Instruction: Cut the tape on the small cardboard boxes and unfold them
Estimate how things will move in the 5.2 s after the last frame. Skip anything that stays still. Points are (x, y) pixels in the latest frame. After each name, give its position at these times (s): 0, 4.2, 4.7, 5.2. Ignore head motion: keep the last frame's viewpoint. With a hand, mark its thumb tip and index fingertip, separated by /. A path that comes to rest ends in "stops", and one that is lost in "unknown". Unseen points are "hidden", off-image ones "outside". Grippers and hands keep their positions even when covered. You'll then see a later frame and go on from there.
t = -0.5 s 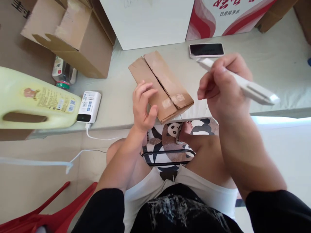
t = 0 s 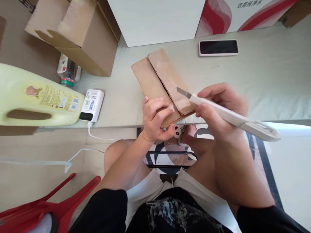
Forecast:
white utility knife: (231, 116) (212, 129) (221, 135) (209, 125)
small brown cardboard box: (163, 87) (159, 85) (164, 83) (159, 76)
right hand: (197, 103)/(199, 101) (187, 119)/(191, 119) (194, 118)/(198, 122) (188, 113)/(190, 112)

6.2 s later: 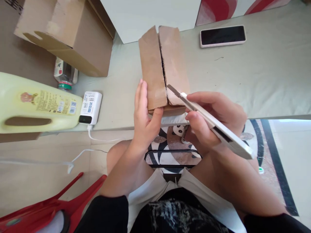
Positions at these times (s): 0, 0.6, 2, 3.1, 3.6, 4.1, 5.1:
white utility knife: (214, 124) (214, 125) (258, 117) (190, 86) stops
small brown cardboard box: (164, 70) (168, 73) (182, 77) (159, 81) (167, 72) (166, 70) (168, 84)
left hand: (160, 108)/(147, 81) (164, 112)/(151, 83) (161, 111)/(156, 85) (129, 101)/(132, 98) (123, 91)/(139, 92) (134, 102)/(139, 86) (124, 109)/(135, 106)
right hand: (186, 111)/(186, 105) (187, 109)/(186, 109) (234, 101)/(219, 109) (182, 104)/(177, 92) (182, 104)/(182, 96) (188, 96)/(193, 86) (220, 79)/(218, 98)

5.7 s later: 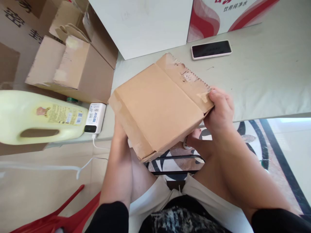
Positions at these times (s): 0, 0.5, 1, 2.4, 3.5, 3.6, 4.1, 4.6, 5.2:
small brown cardboard box: (159, 107) (152, 103) (149, 97) outside stops
small brown cardboard box: (73, 68) (73, 68) (73, 68) (73, 68) (69, 74) (73, 73) (148, 92) (149, 100) (154, 106)
right hand: (209, 90)/(209, 103) (200, 91)/(201, 103) (198, 92)/(207, 83) (300, 1)/outside (74, 95)/(54, 84) (71, 89)/(75, 85) (149, 68)/(166, 81) (174, 110)/(185, 85) (180, 106)/(177, 96)

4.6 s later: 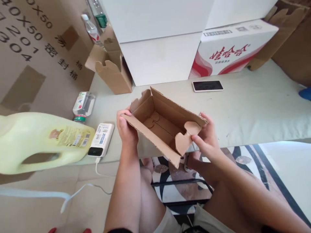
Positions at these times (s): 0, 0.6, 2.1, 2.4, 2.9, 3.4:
white utility knife: (196, 130) (196, 130) (196, 130) (198, 120) (240, 121) (233, 159)
small brown cardboard box: (164, 124) (170, 129) (168, 135) (169, 134) (176, 127) (177, 128)
left hand: (120, 117)/(129, 118) (136, 116)/(143, 119) (142, 117)/(142, 111) (144, 118)/(146, 115) (152, 119)/(161, 116) (153, 119)/(162, 116)
right hand: (193, 136)/(199, 115) (197, 133)/(193, 123) (200, 138)/(182, 132) (193, 126)/(193, 118) (235, 123)/(226, 117) (215, 154)/(212, 157)

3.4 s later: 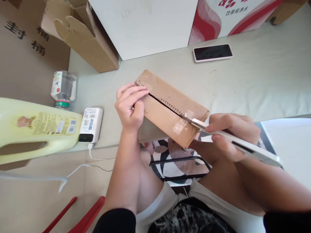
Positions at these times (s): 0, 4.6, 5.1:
small brown cardboard box: (170, 109) (178, 88) (172, 93)
left hand: (139, 98)/(150, 94) (148, 109)/(147, 108) unknown
right hand: (212, 136)/(208, 140) (211, 91)/(202, 96) (221, 93)/(206, 95)

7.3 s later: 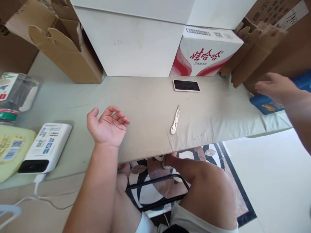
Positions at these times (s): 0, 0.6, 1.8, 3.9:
small brown cardboard box: (63, 49) (63, 49) (140, 126) (159, 97)
left hand: (94, 108)/(112, 111) (60, 119)/(79, 122) (74, 123)/(83, 104) (119, 113)/(132, 122)

